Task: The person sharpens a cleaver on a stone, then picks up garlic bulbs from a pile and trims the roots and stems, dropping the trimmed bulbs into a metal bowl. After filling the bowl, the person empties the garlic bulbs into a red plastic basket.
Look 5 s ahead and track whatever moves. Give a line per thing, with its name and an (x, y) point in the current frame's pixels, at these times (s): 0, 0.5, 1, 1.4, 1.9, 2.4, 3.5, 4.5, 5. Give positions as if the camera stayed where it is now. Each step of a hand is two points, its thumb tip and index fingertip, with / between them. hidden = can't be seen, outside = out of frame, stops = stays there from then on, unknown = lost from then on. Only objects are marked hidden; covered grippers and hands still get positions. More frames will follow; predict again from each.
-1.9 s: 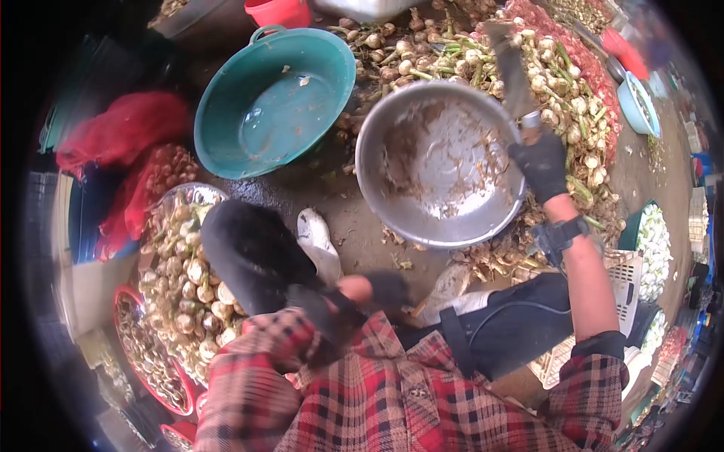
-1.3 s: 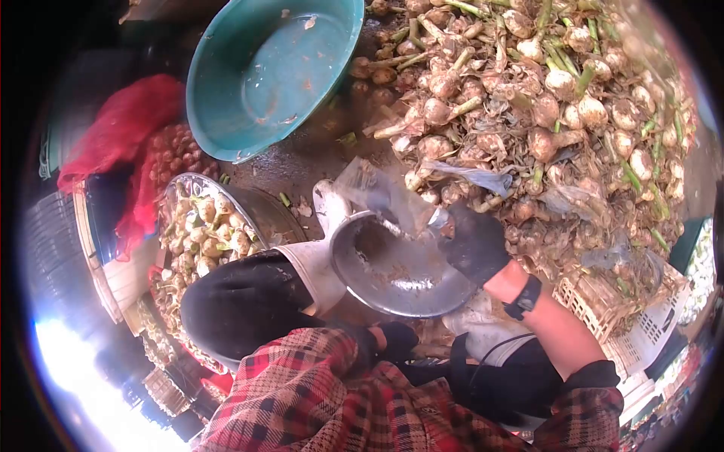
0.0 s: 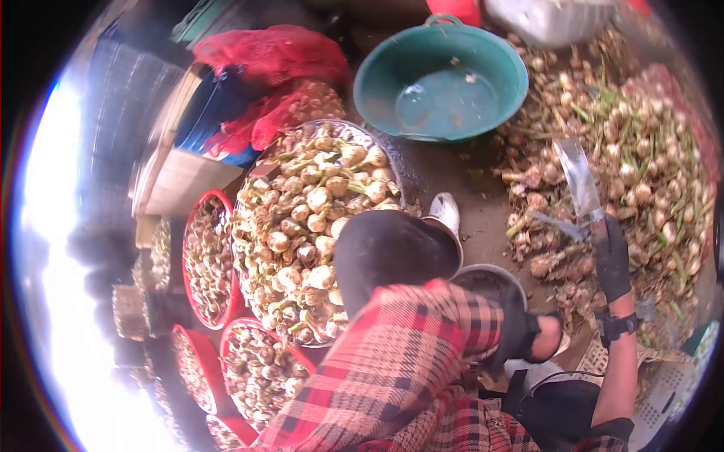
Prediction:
steel cleaver: (579, 183) (353, 136) (352, 135) (380, 136) (439, 136) (489, 113) (648, 208) (625, 271) (642, 285)
brown sharpening stone: (262, 172) (262, 172) (306, 164) (351, 158) (364, 160) (449, 128) (674, 154) (634, 262) (630, 290)
left hand: (485, 371)/(478, 370) (260, 140)/(250, 145) (276, 157)/(272, 154) (346, 175)/(355, 153) (361, 185)/(369, 160) (464, 158)/(467, 111) (648, 151)/(664, 156) (620, 223)/(637, 231) (618, 235)/(636, 248)
right hand: (602, 226)/(601, 218) (382, 152)/(377, 136) (377, 151)/(379, 144) (404, 166)/(405, 140) (458, 179)/(468, 153) (508, 174)/(514, 142) (635, 271)/(660, 250) (599, 329)/(614, 309) (603, 340)/(627, 316)

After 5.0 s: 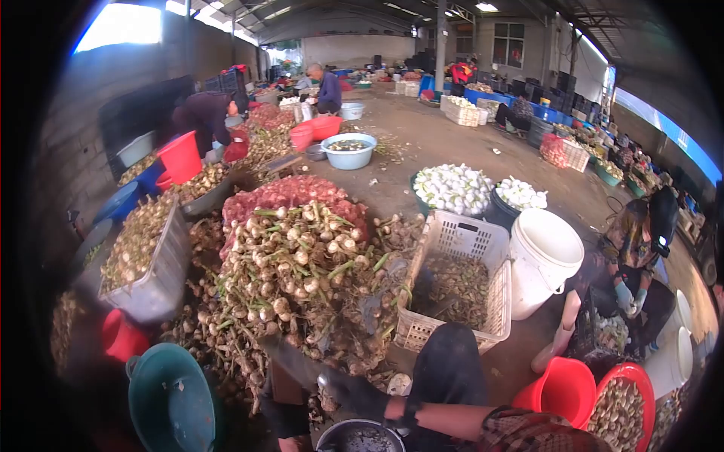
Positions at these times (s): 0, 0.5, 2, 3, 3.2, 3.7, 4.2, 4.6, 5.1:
steel cleaver: (294, 364) (282, 375) (298, 377) (352, 280) (390, 282) (472, 283) (388, 339) (346, 362) (323, 388)
brown sharpening stone: (287, 382) (287, 377) (273, 379) (151, 412) outside hidden hidden hidden hidden
left hand: (260, 381)/(271, 366) (267, 385)/(276, 370) (257, 382)/(266, 367) (170, 426)/(153, 406) outside (229, 448)/(225, 437) (324, 398)/(324, 389) (332, 396)/(322, 385) (337, 388)/(325, 378)
right hand: (330, 395)/(317, 374) (331, 392)/(322, 372) (340, 397)/(338, 388) (352, 296)/(352, 280) (376, 244)/(388, 203) (439, 258)/(444, 230) (358, 371)/(361, 366) (348, 369)/(348, 362) (343, 385)/(340, 376)

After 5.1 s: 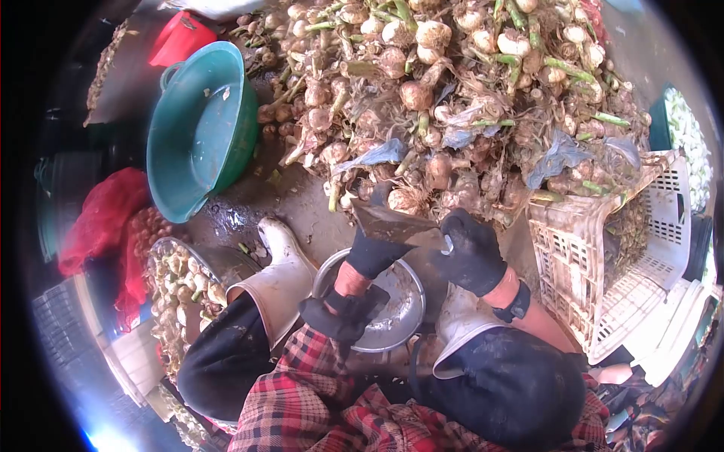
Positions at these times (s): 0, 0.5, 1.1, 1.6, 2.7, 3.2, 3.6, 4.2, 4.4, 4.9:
steel cleaver: (402, 227) (406, 243) (417, 247) (417, 263) (410, 240) (427, 232) (393, 224) (444, 204) (470, 192) (444, 206)
blue-grey plastic scrap: (378, 154) (378, 154) (378, 154) (378, 154) (378, 154) (378, 154) (414, 169) (406, 188) (403, 163) (450, 179)
garlic bulb: (407, 201) (401, 221) (404, 228) (410, 245) (390, 275) (388, 281) stops
garlic bulb: (382, 172) (382, 172) (382, 172) (382, 172) (382, 172) (330, 158) (399, 197) (427, 244) (375, 199) (387, 224)
left hand: (421, 234)/(417, 202) (421, 245)/(422, 222) (427, 263)/(417, 226) (419, 266)/(420, 243) (348, 228)/(353, 212) (344, 161)/(318, 149) (415, 216)/(390, 176) (442, 258)/(432, 218) (404, 211)/(383, 181) (378, 236)/(393, 204)
right hand: (435, 248)/(444, 233) (441, 252)/(446, 235) (446, 257)/(456, 246) (441, 266)/(446, 253) (426, 263)/(433, 259) (429, 246)/(436, 244) (436, 239)/(442, 228) (465, 225)/(470, 224) (466, 225)/(472, 226) (437, 227)/(442, 231)

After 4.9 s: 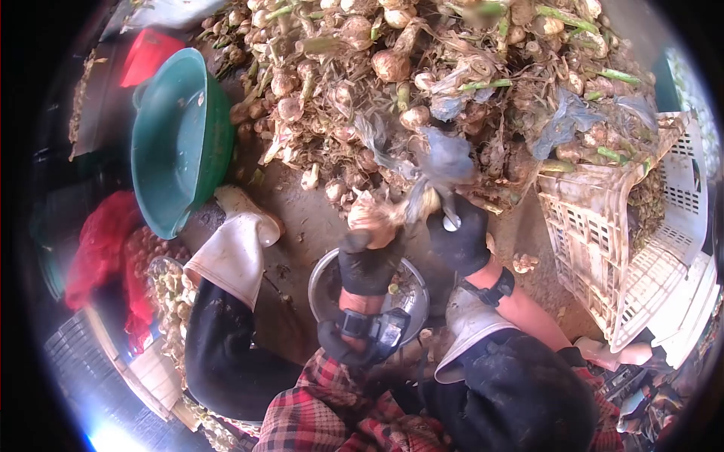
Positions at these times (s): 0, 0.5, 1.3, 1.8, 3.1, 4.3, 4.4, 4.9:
steel cleaver: (438, 190) (458, 170) (411, 213) (382, 239) (448, 196) (441, 237) (428, 237) (454, 220)
blue-grey plastic scrap: (439, 158) (402, 209) (668, 270) (663, 261) stops
garlic bulb: (373, 217) (403, 277) (364, 295) hidden hidden hidden hidden hidden
garlic bulb: (336, 190) (336, 190) (330, 186) (385, 200) (412, 218) hidden hidden hidden
garlic bulb: hidden hidden hidden hidden hidden (421, 203) (428, 205) (429, 239)
left hand: (356, 238)/(374, 195) (402, 299)/(405, 255) (346, 182)/(324, 188) (410, 209)/(380, 172) (420, 219)/(414, 207) (445, 228)/(410, 175) (450, 235)/(424, 182) (451, 261)/(448, 234)
right hand: (431, 215)/(438, 219) (444, 226)/(445, 226) (706, 293)/(711, 298) (443, 250)/(445, 238) (454, 227)/(461, 228) (473, 252)/(486, 242) (471, 257)/(482, 243) (471, 236)/(478, 226)

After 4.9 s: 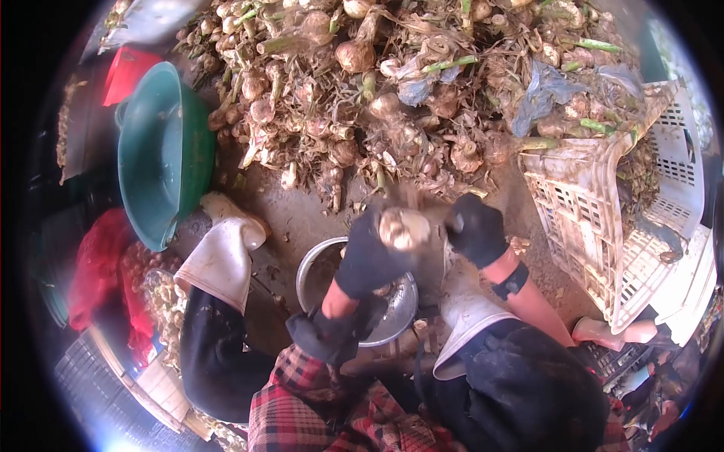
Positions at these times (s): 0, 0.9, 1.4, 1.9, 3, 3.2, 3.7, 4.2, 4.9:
steel cleaver: (433, 207) (438, 183) (457, 205) (443, 203) (477, 183) (431, 222) (415, 240) (433, 185) (428, 195)
garlic bulb: (403, 228) (390, 287) hidden hidden hidden hidden hidden hidden hidden
garlic bulb: hidden hidden (444, 212) (409, 203) (448, 229) (415, 216) (413, 220) (373, 210) (359, 286)
left hand: (427, 250)/(422, 222) (370, 287)/(381, 259) (430, 221)/(413, 197) (430, 213)/(415, 183) (456, 250)/(442, 207) (428, 238)/(422, 205) (428, 249)/(436, 228) (394, 214)/(376, 191) (354, 292)/(371, 253)
right hand: (452, 222)/(459, 211) (454, 209)/(463, 198) (464, 229)/(469, 221) (442, 238)/(447, 224) (459, 233)/(470, 224) (453, 242)/(466, 232) (450, 238)/(453, 227) (439, 222)/(448, 225) (454, 214)/(464, 207)

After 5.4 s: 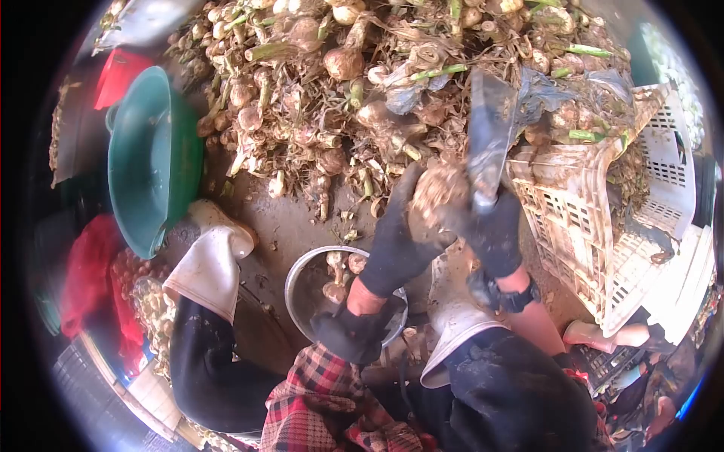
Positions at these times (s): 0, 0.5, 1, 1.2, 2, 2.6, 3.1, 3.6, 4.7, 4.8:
steel cleaver: (490, 133) (374, 239) (390, 250) (383, 255) (429, 213) (407, 189) (434, 179) (385, 253) (422, 212) (382, 250)
garlic bulb: (439, 194) (385, 204) (383, 225) (380, 231) (358, 243) (312, 210) (371, 295) hidden hidden hidden
garlic bulb: hidden hidden hidden hidden hidden hidden hidden (399, 195) (371, 233) (372, 220)
left hand: (455, 233)/(411, 166) (396, 242)/(397, 211) (404, 256)/(409, 241) (400, 259)/(405, 245) (372, 259)/(367, 224) (327, 212)/(329, 192) (376, 320)/(386, 276) (394, 201)/(406, 196) (399, 250)/(378, 212) (397, 255)/(378, 209)
right hand: (442, 205)/(453, 180) (431, 247)/(436, 235) (421, 252)/(429, 232) (418, 256)/(420, 236) (432, 233)/(442, 227) (419, 225)/(428, 229) (434, 209)/(453, 202) (404, 272)/(418, 253) (443, 227)/(451, 219) (425, 245)/(433, 236)

